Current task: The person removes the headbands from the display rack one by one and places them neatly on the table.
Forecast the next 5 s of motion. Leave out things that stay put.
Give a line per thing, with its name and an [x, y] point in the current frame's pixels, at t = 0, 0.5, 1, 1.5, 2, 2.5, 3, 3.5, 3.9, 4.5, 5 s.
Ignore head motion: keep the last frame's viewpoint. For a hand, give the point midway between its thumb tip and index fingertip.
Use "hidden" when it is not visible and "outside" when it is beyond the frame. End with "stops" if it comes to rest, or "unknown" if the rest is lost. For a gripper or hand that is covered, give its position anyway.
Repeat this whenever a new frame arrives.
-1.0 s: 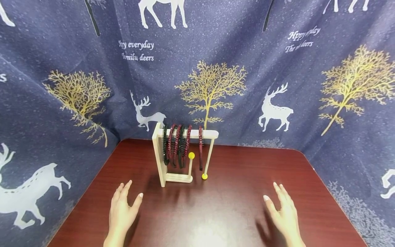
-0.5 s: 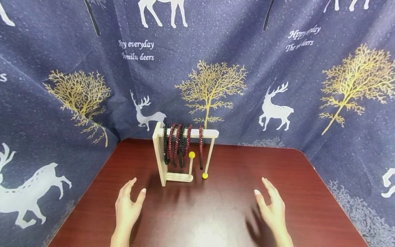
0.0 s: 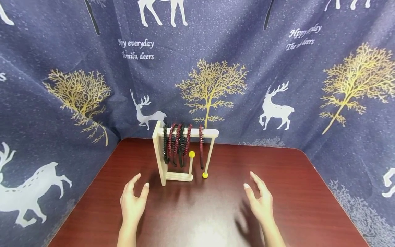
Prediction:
dark red toothed headband: [201, 145] [201, 145] [201, 145] [201, 145] [201, 145] [201, 145] [201, 144] [202, 143] [200, 136] [218, 130] [230, 133]
left hand: [142, 181] [148, 179] [153, 177] [157, 174] [158, 170] [162, 168] stops
right hand: [248, 180] [235, 174] [223, 170] [216, 163] [208, 158] [202, 154] [201, 158] [201, 158] [202, 156] [217, 153] [228, 154]

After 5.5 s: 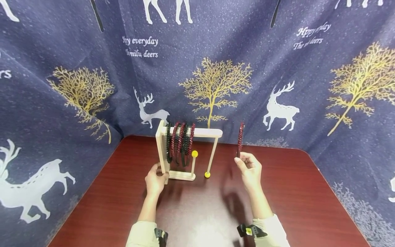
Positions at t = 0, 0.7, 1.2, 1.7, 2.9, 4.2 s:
dark red toothed headband: [241, 140] [241, 148] [235, 153] [231, 159] [231, 164] [232, 164]
right hand: [237, 157] [236, 164] [233, 166] [229, 169] [228, 170] [206, 156]

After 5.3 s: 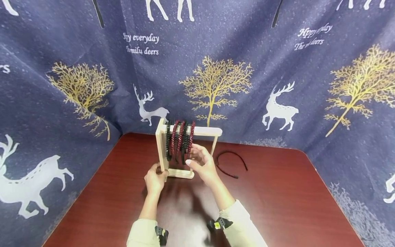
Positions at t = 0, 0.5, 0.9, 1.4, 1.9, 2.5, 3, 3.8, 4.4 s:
dark red wavy headband: [191, 139] [191, 140] [191, 140] [194, 140] [205, 140] [223, 141] [234, 144] [251, 151] [263, 162]
right hand: [189, 154] [188, 159] [187, 160] [192, 159] [203, 160] [219, 161] [231, 162] [248, 167] [260, 171]

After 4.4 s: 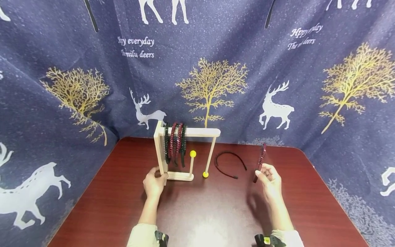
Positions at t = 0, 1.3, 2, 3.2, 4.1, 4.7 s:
dark red wavy headband: [261, 161] [269, 163] [266, 167] stops
right hand: [259, 170] [266, 169] [257, 173] [253, 171] [245, 164] [233, 163]

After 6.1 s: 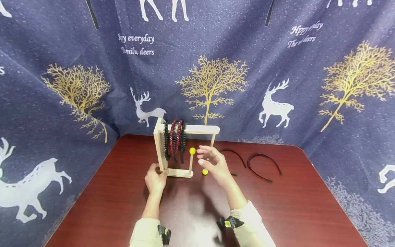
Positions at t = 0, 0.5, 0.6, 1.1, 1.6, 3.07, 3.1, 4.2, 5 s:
black toothed headband: [183, 142] [183, 142] [183, 142] [183, 142] [184, 141] [199, 131] [200, 131] [229, 133] [236, 147]
right hand: [199, 155] [190, 154] [189, 154] [184, 155] [183, 158] [199, 152] [200, 152] [223, 154] [233, 168]

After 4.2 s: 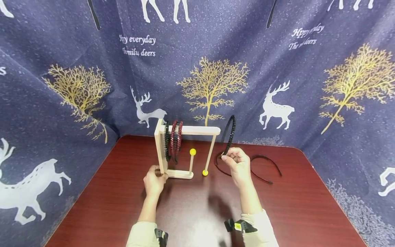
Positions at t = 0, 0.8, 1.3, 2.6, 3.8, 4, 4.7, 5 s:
black toothed headband: [230, 135] [237, 149] [237, 162] [218, 180] [209, 191] [208, 193] stops
right hand: [224, 156] [233, 170] [236, 178] [222, 197] [209, 209] [208, 211] [206, 212] [205, 198]

